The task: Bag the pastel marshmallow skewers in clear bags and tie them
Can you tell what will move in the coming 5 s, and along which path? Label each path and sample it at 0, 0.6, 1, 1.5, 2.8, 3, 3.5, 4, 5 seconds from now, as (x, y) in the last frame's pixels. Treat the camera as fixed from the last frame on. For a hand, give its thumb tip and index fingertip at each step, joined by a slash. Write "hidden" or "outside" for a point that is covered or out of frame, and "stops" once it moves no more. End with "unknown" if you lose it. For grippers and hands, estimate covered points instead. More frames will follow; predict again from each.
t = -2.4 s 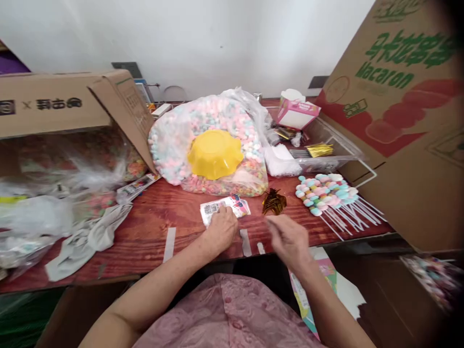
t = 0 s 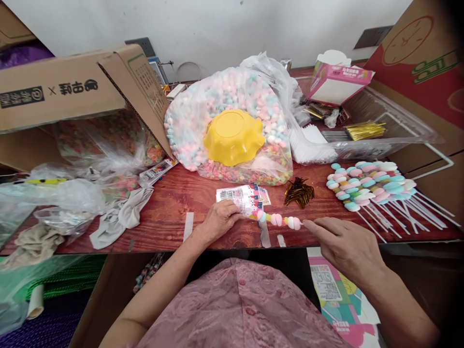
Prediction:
pastel marshmallow skewer: (278, 220) (269, 222) (260, 222) (252, 226) (247, 209) (248, 224) (248, 234) (231, 250) hidden
clear printed candy bag: (245, 209) (246, 212) (248, 219) (251, 226) (248, 208) (248, 225) (248, 235) (230, 251) hidden
left hand: (243, 215)/(239, 218) (245, 219)/(241, 220) (248, 221)/(248, 212) (258, 232)/(251, 227) (249, 201)/(249, 204) (245, 207)/(250, 208) (256, 212)/(255, 221) (256, 229)/(250, 241) (261, 234)/(258, 242)
right hand: (325, 231)/(304, 223) (314, 236)/(291, 227) (298, 231)/(284, 228) (276, 233)/(264, 234) (251, 213)/(252, 221) (255, 211)/(251, 214) (259, 210)/(250, 207) (262, 222)/(258, 227) (263, 229)/(265, 239)

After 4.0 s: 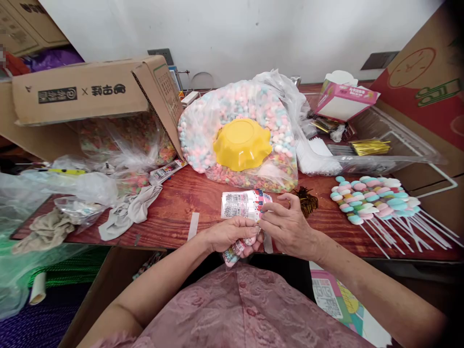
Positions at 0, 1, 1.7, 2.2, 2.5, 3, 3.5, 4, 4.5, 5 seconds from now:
pastel marshmallow skewer: (236, 250) hidden (248, 247) (252, 252) (250, 244) (268, 232) (259, 239) (241, 251) (239, 250) (253, 241)
clear printed candy bag: (236, 250) hidden (247, 248) (252, 254) (249, 246) (268, 233) (258, 241) (240, 253) (239, 251) (251, 244)
gold twist tie: hidden hidden hidden hidden (320, 194) (292, 216) (265, 236) (249, 230) (244, 223) (253, 232)
left hand: (263, 231)/(255, 243) (266, 238)/(262, 246) (264, 232)/(257, 240) (272, 237)/(265, 243) (266, 230)/(262, 235) (283, 212)/(281, 215) (264, 240)/(270, 250) (253, 229)/(254, 238) (252, 230)/(253, 235) (261, 242)/(259, 252)
right hand: (267, 226)/(262, 230) (267, 233)/(269, 243) (316, 189)/(311, 192) (318, 187)/(314, 190) (329, 195)/(324, 196) (299, 218)/(295, 216) (267, 236)/(263, 234) (264, 234)/(251, 230) (255, 231)/(248, 222) (258, 242)/(262, 247)

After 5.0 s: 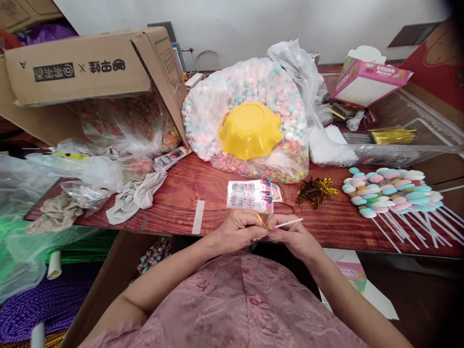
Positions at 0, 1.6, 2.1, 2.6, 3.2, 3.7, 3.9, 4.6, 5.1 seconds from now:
pastel marshmallow skewer: (261, 230) (256, 192) (198, 265) hidden hidden hidden hidden hidden hidden
clear printed candy bag: (260, 233) (256, 192) (198, 265) hidden hidden hidden hidden hidden hidden
gold twist tie: (262, 221) (252, 211) hidden hidden hidden hidden hidden hidden hidden
pastel marshmallow skewer: hidden hidden hidden hidden hidden (353, 197) (307, 201) (279, 209) (277, 206)
clear printed candy bag: hidden hidden hidden hidden (254, 189) (259, 197) (259, 197) (256, 201) (260, 203)
left hand: (270, 232)/(267, 241) (249, 208)/(251, 180) (191, 253)/(197, 244) (198, 244)/(205, 240) (252, 199)/(253, 202) (253, 200)/(251, 206) (255, 202)/(252, 206) (253, 205)/(255, 209) (262, 211)/(259, 209)
right hand: (267, 231)/(270, 236) (253, 219)/(250, 228) (199, 243)/(198, 249) (287, 219)/(282, 222) (395, 218)/(390, 224) (365, 222)/(363, 211) (336, 219)/(331, 212) (317, 221)/(305, 213) (314, 214)/(303, 211)

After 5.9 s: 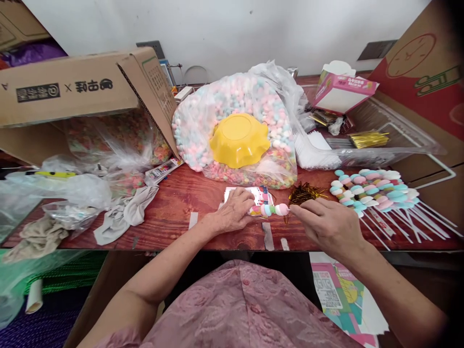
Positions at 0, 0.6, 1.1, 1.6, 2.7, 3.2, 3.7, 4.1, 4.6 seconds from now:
pastel marshmallow skewer: (267, 210) (269, 219) (260, 228) hidden (247, 232) (245, 246) (226, 260) (225, 252) (230, 262)
clear printed candy bag: (254, 210) (255, 216) (257, 228) hidden (248, 229) (246, 244) (227, 261) (226, 252) (230, 262)
left hand: (256, 216)/(253, 212) (259, 224)/(250, 217) (272, 247)/(264, 234) (265, 246)/(260, 238) (258, 214)/(252, 226) (268, 226)/(257, 241) (252, 246)/(240, 257) (250, 233)/(240, 243) (259, 246)/(250, 261)
right hand: (304, 214)/(292, 211) (303, 220)/(300, 227) (286, 229)/(283, 233) (267, 233)/(265, 235) (275, 213)/(274, 202) (265, 220)/(262, 227) (256, 242)/(253, 247) (261, 239)/(249, 232) (258, 240)/(257, 246)

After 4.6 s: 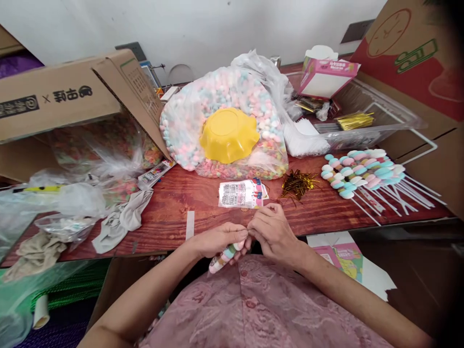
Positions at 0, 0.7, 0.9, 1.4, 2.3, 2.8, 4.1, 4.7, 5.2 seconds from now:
pastel marshmallow skewer: (227, 254) (235, 240) (237, 237) (257, 231) (240, 237) (233, 246) (237, 239) (223, 258) (220, 260)
clear printed candy bag: (227, 254) (235, 240) (237, 237) (257, 231) (240, 237) (233, 246) (237, 239) (223, 258) (220, 260)
gold twist tie: hidden hidden (279, 202) hidden hidden (255, 222) (236, 213) (243, 236) (247, 263)
right hand: (253, 230)/(253, 236) (281, 202)/(280, 205) (282, 203)/(282, 206) (279, 214)/(274, 218) (276, 220)/(273, 225) (260, 216)/(256, 220) (251, 223)/(253, 210) (257, 247)/(251, 255) (256, 267)/(247, 272)

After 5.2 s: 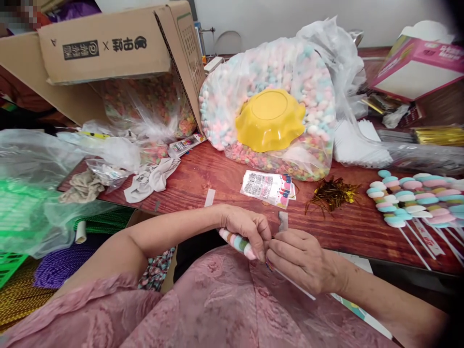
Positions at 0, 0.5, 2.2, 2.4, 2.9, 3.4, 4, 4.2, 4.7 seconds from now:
gold twist tie: (267, 255) (269, 264) hidden hidden hidden hidden hidden hidden hidden
pastel marshmallow skewer: hidden hidden hidden hidden hidden (403, 200) (310, 198) (315, 200) (309, 202)
left hand: (266, 264)/(260, 260) (269, 282)/(268, 268) (221, 215)/(229, 210) (262, 203)/(270, 201) (265, 191)/(268, 195) (263, 193)/(263, 196) (269, 191)/(267, 194) stops
right hand: (274, 262)/(264, 263) (278, 274)/(264, 270) (326, 205)/(314, 202) (402, 214)/(391, 209) outside/(457, 225) (420, 232)/(420, 215) (344, 216)/(333, 210) (355, 212)/(342, 209) (354, 220)/(337, 213)

